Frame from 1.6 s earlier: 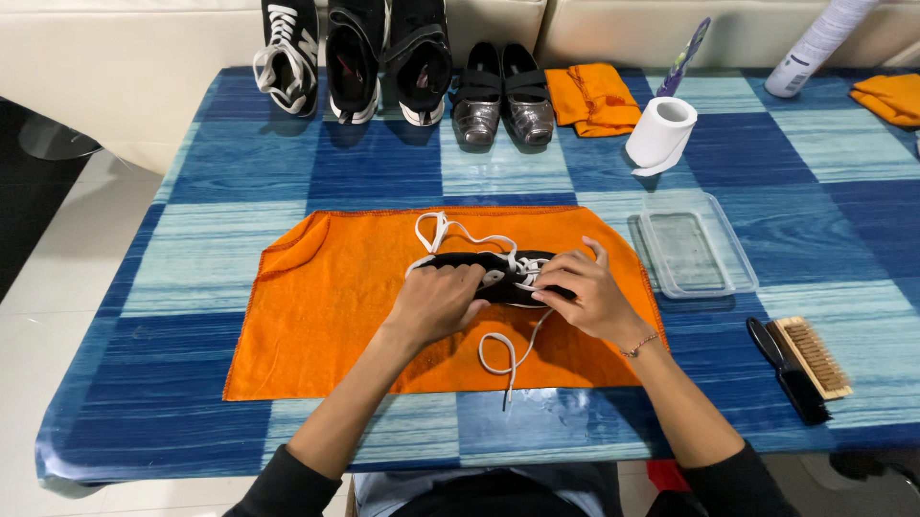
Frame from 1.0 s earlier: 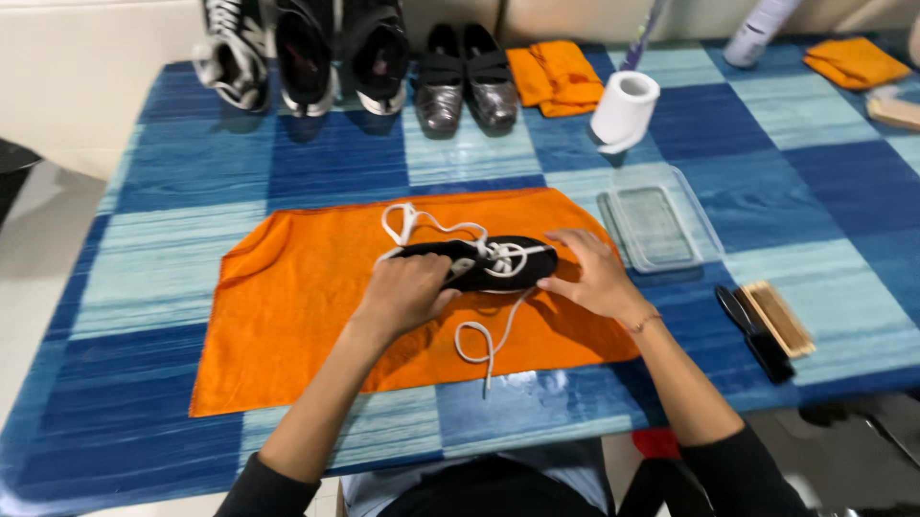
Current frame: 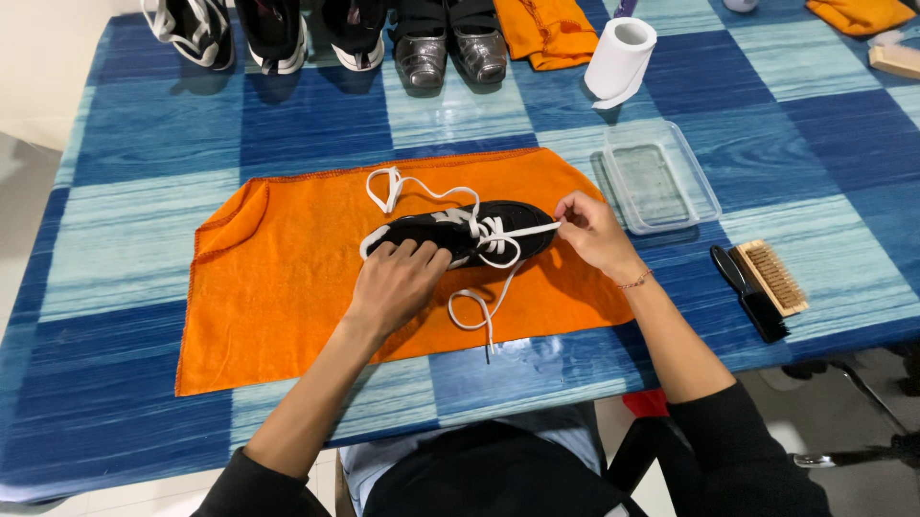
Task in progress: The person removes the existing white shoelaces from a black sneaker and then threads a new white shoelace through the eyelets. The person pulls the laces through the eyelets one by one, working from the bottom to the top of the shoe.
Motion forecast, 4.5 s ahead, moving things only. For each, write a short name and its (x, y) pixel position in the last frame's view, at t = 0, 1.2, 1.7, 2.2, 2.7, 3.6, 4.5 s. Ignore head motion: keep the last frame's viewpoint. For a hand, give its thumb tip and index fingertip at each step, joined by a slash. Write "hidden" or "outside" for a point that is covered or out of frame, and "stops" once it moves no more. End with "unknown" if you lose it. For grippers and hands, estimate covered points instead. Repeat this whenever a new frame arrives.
left hand: (431, 262)/(430, 267) (432, 259)/(428, 246) (432, 265)/(422, 249) (429, 268)/(419, 256) (440, 260)/(425, 251) (442, 252)/(427, 242) (451, 255)/(435, 239)
right hand: (560, 227)/(555, 215) (561, 129)/(548, 140) (620, 162)/(616, 156) (632, 105)/(631, 107) (571, 207)/(547, 195) (502, 246)/(508, 246) (506, 250)/(511, 252)

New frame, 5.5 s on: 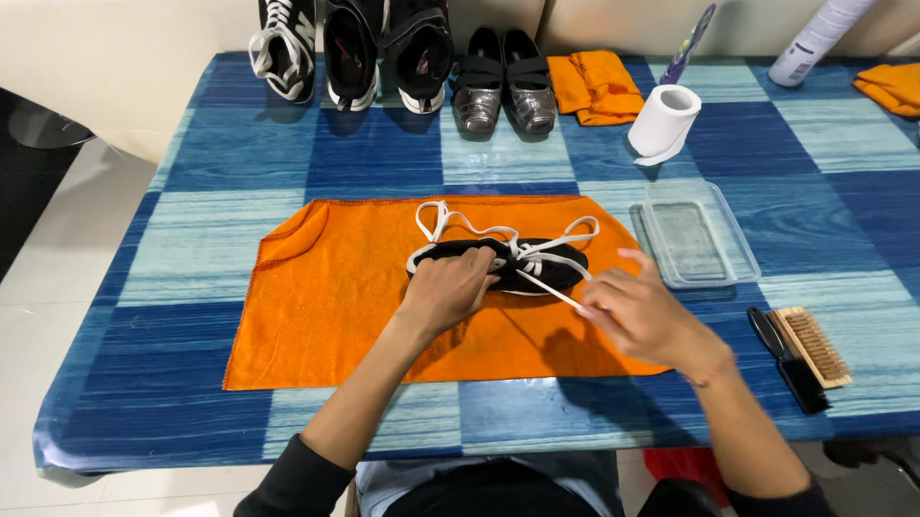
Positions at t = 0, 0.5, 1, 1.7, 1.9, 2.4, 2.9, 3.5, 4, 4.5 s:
right hand: (582, 306)/(588, 311) (507, 293)/(529, 275) (569, 306)/(575, 311) (524, 283)/(531, 287) (544, 284)/(551, 294) (579, 300)/(589, 311) (519, 285)/(528, 284) (571, 301)/(581, 314) (602, 296)/(615, 312) (555, 280)/(554, 261)

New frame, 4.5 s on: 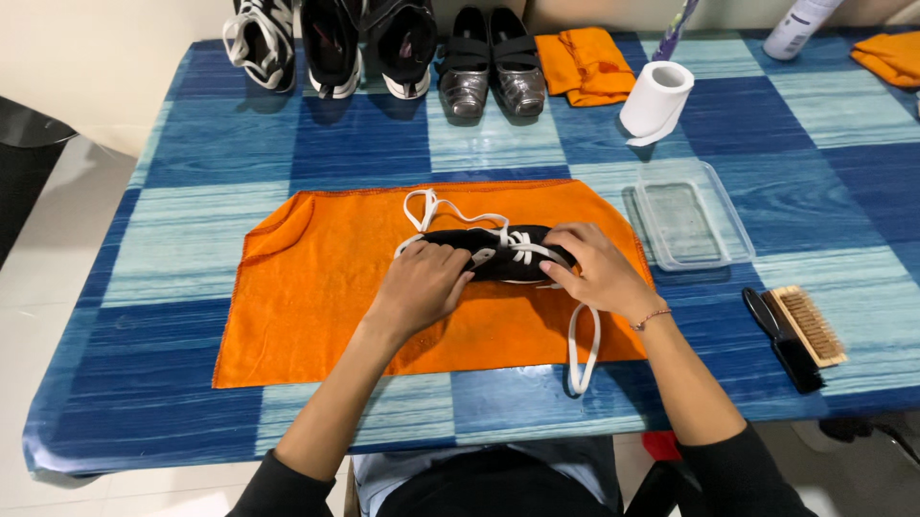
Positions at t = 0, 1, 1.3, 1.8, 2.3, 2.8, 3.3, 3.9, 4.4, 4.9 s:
black sneaker with N logo: (489, 254) (497, 258) (492, 259) (493, 262) (492, 259) (517, 228) (520, 231) (545, 230) (546, 232) (547, 224)
white shoelace: (520, 247) (492, 280) (490, 276) (491, 276) (491, 276) (492, 223) (495, 216) (420, 226) (420, 252) (488, 211)
left hand: (468, 274)/(464, 260) (471, 230)/(486, 216) (464, 230)/(477, 219) (465, 255)/(457, 226) (526, 350)/(464, 280) (455, 295)/(431, 232) (451, 278)/(446, 256) (327, 239)/(328, 225) (320, 279)/(304, 250) (529, 283)/(525, 286)
right hand: (548, 267)/(547, 247) (479, 329)/(488, 329) (482, 322)/(492, 321) (528, 252)/(521, 242) (530, 233)/(506, 220) (555, 218)/(570, 213) (558, 227)/(571, 222) (577, 229)/(586, 230) stops

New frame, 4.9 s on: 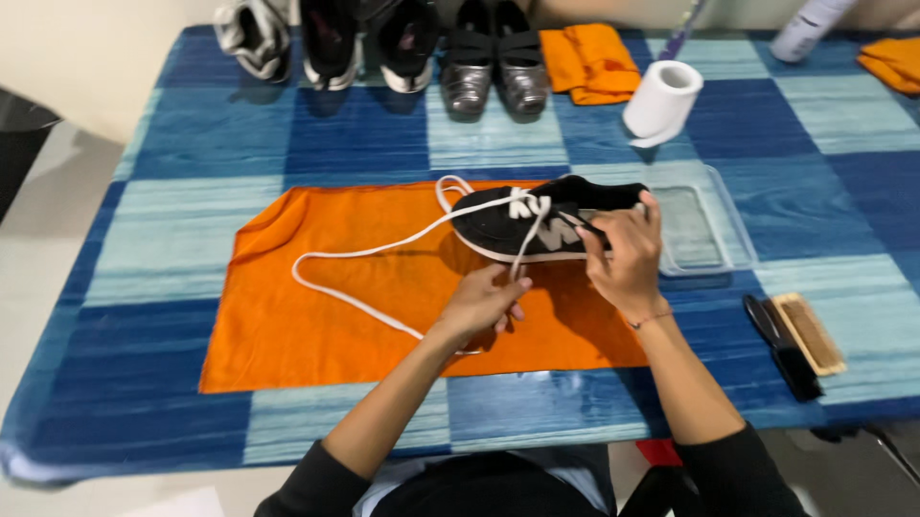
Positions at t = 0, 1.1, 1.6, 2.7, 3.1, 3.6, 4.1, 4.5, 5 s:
black sneaker with N logo: (549, 220) (553, 214) (542, 224) (554, 230) (537, 239) stops
white shoelace: (489, 205) (404, 214) (392, 257) (365, 250) (359, 255) (369, 249) stops
left hand: (529, 280)/(525, 283) (250, 235)/(250, 223) (334, 278)/(327, 284) (511, 247)/(509, 221) (508, 218)/(509, 215) (515, 227)/(519, 222) (521, 239)/(518, 235) (516, 233)/(519, 237) (519, 245)/(521, 242)
right hand: (577, 226)/(592, 225) (588, 214)/(598, 222) (575, 224)/(584, 228) (565, 234)/(576, 236) (552, 243)/(569, 241) (534, 213)/(529, 218) (548, 212)/(541, 222) (541, 215)/(538, 220) (550, 226)/(546, 218)

